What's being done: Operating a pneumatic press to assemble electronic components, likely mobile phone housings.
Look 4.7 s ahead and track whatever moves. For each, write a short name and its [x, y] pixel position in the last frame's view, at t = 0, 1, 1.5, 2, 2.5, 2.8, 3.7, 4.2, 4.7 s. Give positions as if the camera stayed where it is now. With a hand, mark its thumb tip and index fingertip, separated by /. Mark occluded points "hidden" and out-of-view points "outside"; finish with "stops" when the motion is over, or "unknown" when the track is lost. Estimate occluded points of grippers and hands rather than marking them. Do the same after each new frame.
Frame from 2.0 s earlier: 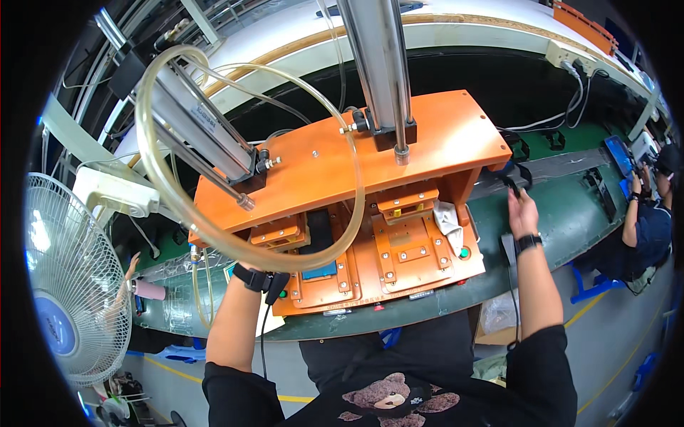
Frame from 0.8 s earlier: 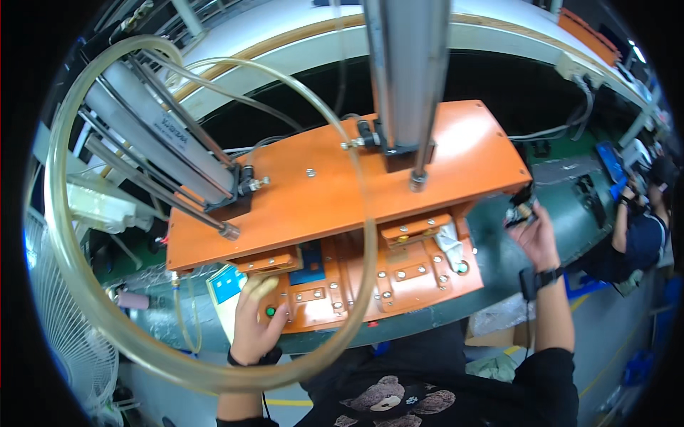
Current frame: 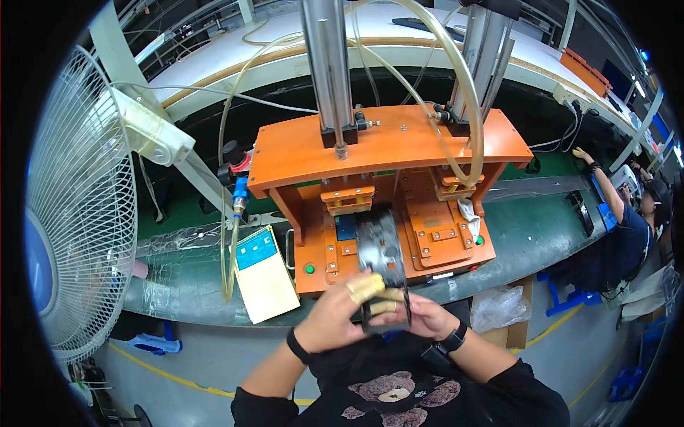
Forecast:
black phone housing: [382, 267] [356, 242] [356, 242] [356, 242] [356, 242] [356, 242] [356, 242] [359, 228] [526, 244]
blue adhesive film: [255, 250] [255, 250] [255, 250] [285, 292] [310, 306] [333, 308] [342, 307] [347, 306] [338, 263]
yellow backing sheet: [265, 276] [265, 276] [263, 276] [304, 313] [343, 347] [408, 312] [496, 377] hidden hidden
left hand: [373, 321]/[382, 283] [323, 296]/[313, 264] [294, 311]/[289, 299] [335, 354]/[329, 347] [338, 327]/[327, 310] [305, 318]/[303, 306] [381, 330]/[382, 314] [325, 299]/[325, 282] [318, 231]/[317, 220]
right hand: [414, 305]/[375, 295] [402, 323]/[382, 313] [378, 332]/[362, 322] [329, 315]/[315, 306] [345, 330]/[337, 323] [425, 305]/[421, 302] [459, 301]/[463, 285] [364, 279]/[353, 262] [570, 266]/[568, 256]

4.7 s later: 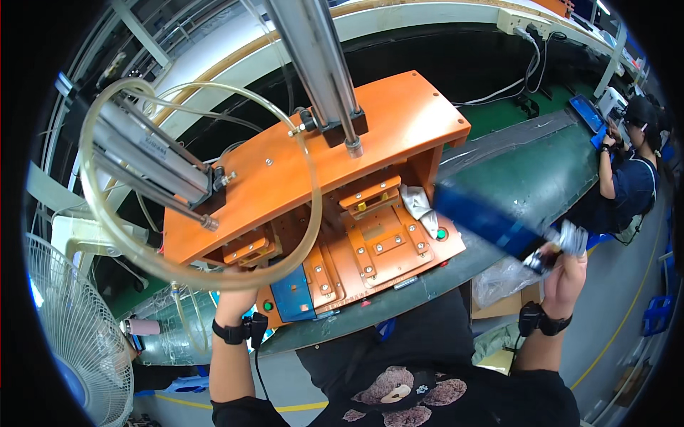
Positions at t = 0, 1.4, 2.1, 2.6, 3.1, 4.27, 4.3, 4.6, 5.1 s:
black phone housing: hidden [486, 161] [347, 311] [288, 276] [293, 281] stops
blue adhesive film: [292, 294] [289, 254] [289, 254] hidden hidden hidden hidden hidden hidden
blue adhesive film: [250, 336] [250, 336] [250, 336] [250, 336] [250, 336] [250, 336] [250, 336] [250, 329] [207, 341]
left hand: [263, 269]/[261, 257] [253, 239]/[253, 229] [361, 376]/[353, 344] [289, 303]/[282, 263] [289, 316]/[267, 272] [279, 331]/[260, 321] [279, 331]/[260, 320] [266, 329]/[253, 321] [194, 346]/[189, 340]
right hand: [561, 245]/[556, 231] [493, 158]/[486, 161] [388, 357]/[351, 336] [380, 338]/[356, 326] [384, 350]/[367, 337] [319, 368]/[305, 356] [314, 368]/[300, 356] [286, 359]/[272, 344] [286, 361]/[266, 347]

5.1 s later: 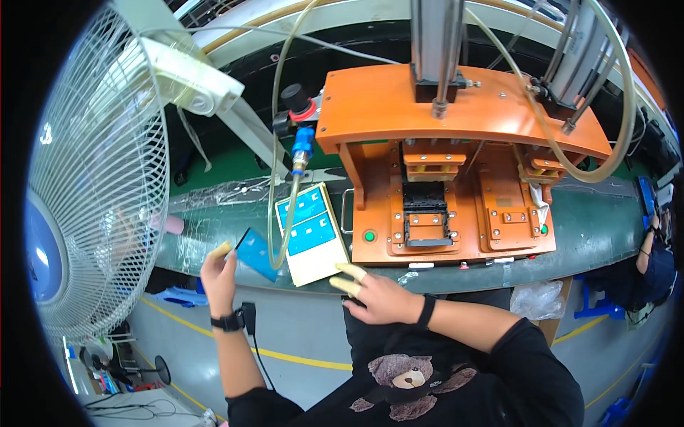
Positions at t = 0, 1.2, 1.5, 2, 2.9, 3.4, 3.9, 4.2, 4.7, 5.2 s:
black phone housing: [425, 211] [577, 207] hidden hidden hidden hidden hidden hidden hidden hidden
black phone housing: hidden hidden hidden hidden [569, 184] [504, 266] [431, 219] [424, 210] [424, 216] [424, 216]
blue adhesive film: [258, 254] [412, 213] [410, 187] [417, 193] [417, 193] [417, 193] hidden hidden hidden hidden
left hand: [235, 254]/[230, 246] [381, 180]/[379, 160] [371, 145]/[368, 138] [390, 160]/[385, 148] [388, 272]/[388, 252] [461, 349]/[487, 304] [406, 262]/[425, 216] [399, 244]/[418, 205] [385, 267]/[379, 226] [334, 240]/[319, 222]
right hand: [353, 304]/[338, 281] [596, 245]/[591, 239] [548, 166]/[540, 169] [546, 165]/[539, 169] [585, 171]/[570, 167] [524, 344]/[484, 299] [463, 286]/[441, 263] [467, 304]/[455, 283] [455, 307]/[446, 287] [420, 316]/[410, 295]

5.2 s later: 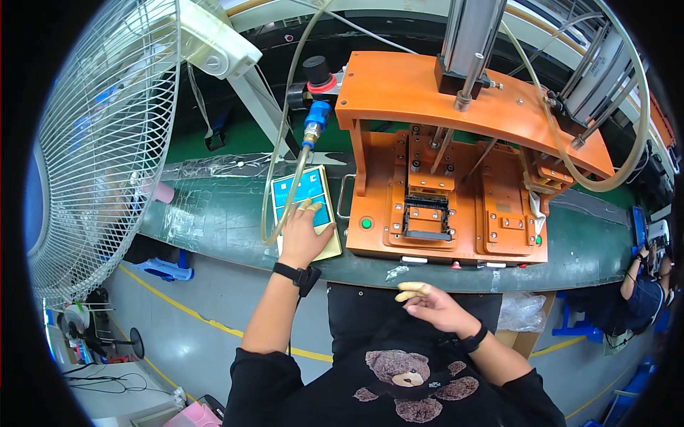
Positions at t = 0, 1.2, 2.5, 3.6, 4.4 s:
black phone housing: [426, 213] [425, 203] [562, 167] hidden hidden
black phone housing: hidden hidden hidden [562, 245] [468, 255]
blue adhesive film: [303, 212] [321, 303] [384, 202] [416, 180] [416, 180]
left hand: [329, 223]/[316, 204] [302, 285]/[302, 282] [358, 151]/[359, 140] [407, 155]/[409, 138] [439, 347]/[469, 291]
right hand: [408, 310]/[400, 288] [435, 248]/[441, 228] [556, 161]/[563, 165] [562, 276]/[561, 269] [478, 329]/[442, 291]

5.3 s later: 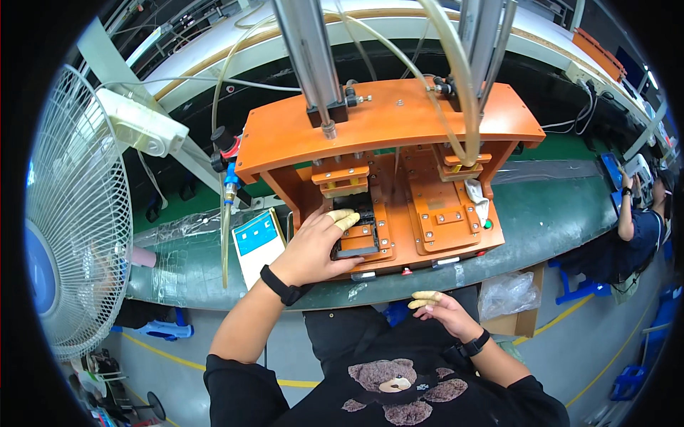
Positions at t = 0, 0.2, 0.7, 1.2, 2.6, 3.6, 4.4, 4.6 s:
black phone housing: [354, 224] [359, 224] [359, 224] [359, 224] [359, 224] [358, 216] [521, 159] hidden
blue adhesive film: [255, 233] [255, 233] [255, 233] [248, 251] [407, 311] [355, 308] [340, 220] [344, 210]
yellow backing sheet: [262, 253] [262, 253] [262, 253] [264, 277] [502, 387] hidden hidden hidden
left hand: [351, 260]/[355, 216] [336, 270]/[326, 232] [305, 294]/[289, 274] [269, 303]/[265, 300] [374, 315]/[377, 301] [328, 299]/[335, 287] [302, 189]/[303, 176] [308, 173]/[307, 160]
right hand: [426, 308]/[414, 296] [421, 312]/[410, 297] [394, 315]/[383, 302] [346, 324]/[333, 310] [503, 398]/[506, 398] [376, 254]/[367, 239] [531, 174]/[523, 170] [496, 149]/[495, 155]

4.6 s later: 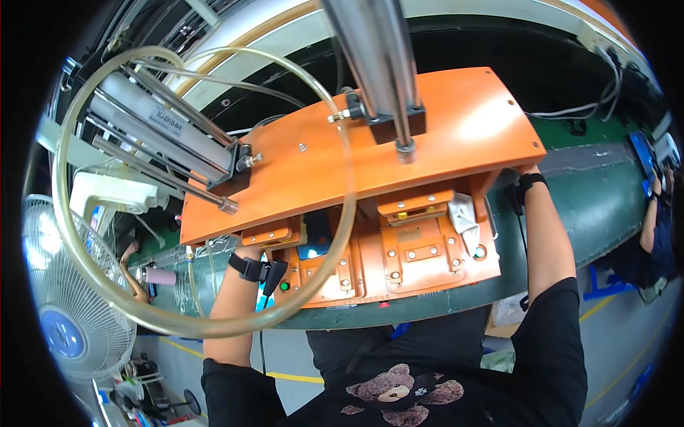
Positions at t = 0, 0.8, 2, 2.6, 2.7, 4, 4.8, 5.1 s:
black phone housing: hidden hidden [425, 316] [312, 278] [312, 273] [304, 274] stops
blue adhesive film: [264, 309] [264, 309] [264, 309] [264, 309] [264, 309] [264, 309] [268, 301] [238, 292]
left hand: [283, 198]/[281, 185] [297, 214]/[297, 200] [378, 393]/[386, 368] [315, 307]/[319, 272] [313, 303]/[318, 267] [289, 311]/[269, 293] [277, 302]/[275, 300] [222, 293]/[226, 292]
right hand: [503, 136]/[503, 143] [466, 139]/[470, 139] [396, 366]/[388, 339] [370, 322]/[363, 313] [376, 324]/[370, 315] [376, 335]/[375, 322] [297, 343]/[289, 326] [290, 334]/[284, 318]

